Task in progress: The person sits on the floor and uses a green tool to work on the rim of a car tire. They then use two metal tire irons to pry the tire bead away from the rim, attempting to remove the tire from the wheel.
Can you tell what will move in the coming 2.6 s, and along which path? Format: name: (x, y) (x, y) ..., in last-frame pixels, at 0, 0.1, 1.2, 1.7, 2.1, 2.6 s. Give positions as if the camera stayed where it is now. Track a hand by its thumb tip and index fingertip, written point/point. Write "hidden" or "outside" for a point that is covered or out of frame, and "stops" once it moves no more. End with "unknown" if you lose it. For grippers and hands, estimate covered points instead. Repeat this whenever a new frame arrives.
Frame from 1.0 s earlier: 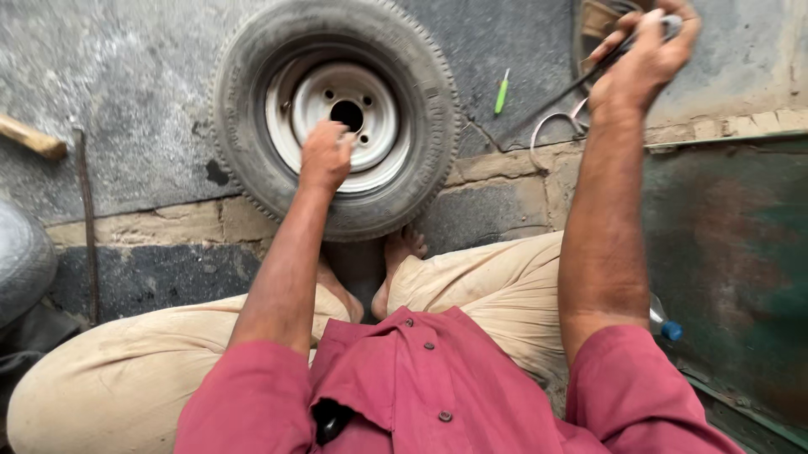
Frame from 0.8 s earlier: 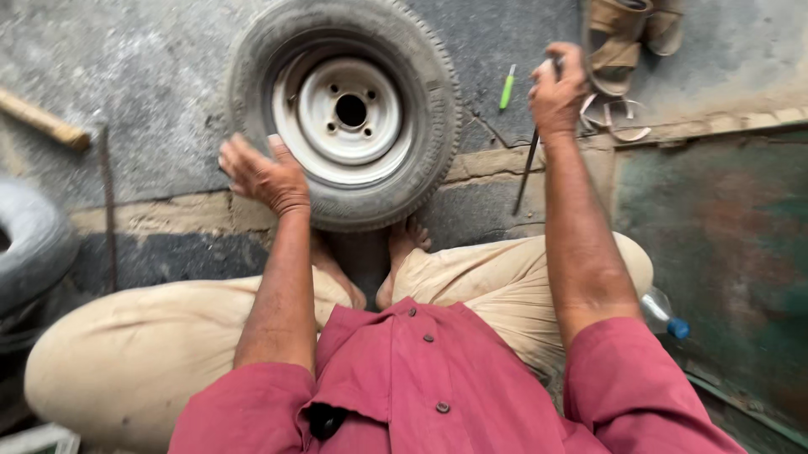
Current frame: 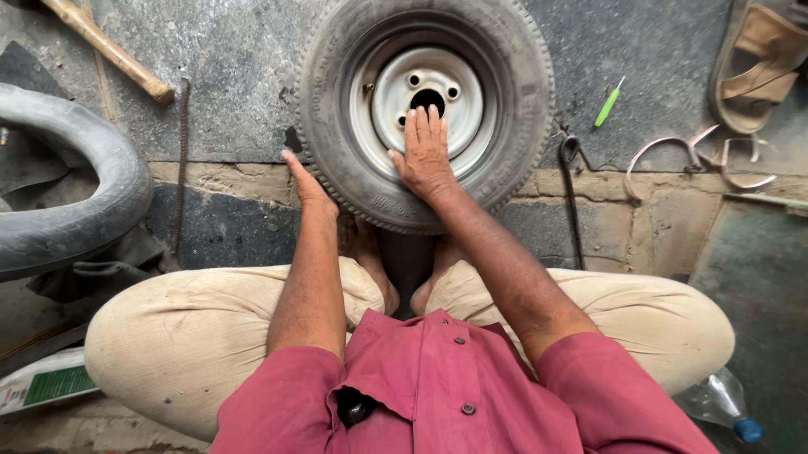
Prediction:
car tire on silver rim: (427, 103) (428, 103) (421, 63) (427, 77) (422, 91) (423, 92)
left hand: (281, 153)/(312, 153) (286, 154)/(312, 156) outside (410, 7)/outside (394, 32)/outside (310, 84)/(269, 92)
right hand: (391, 151)/(412, 111) (396, 149)/(413, 110) (442, 131)/(449, 113) (417, 97)/(424, 96) (386, 115)/(412, 123) (416, 136)/(424, 117)

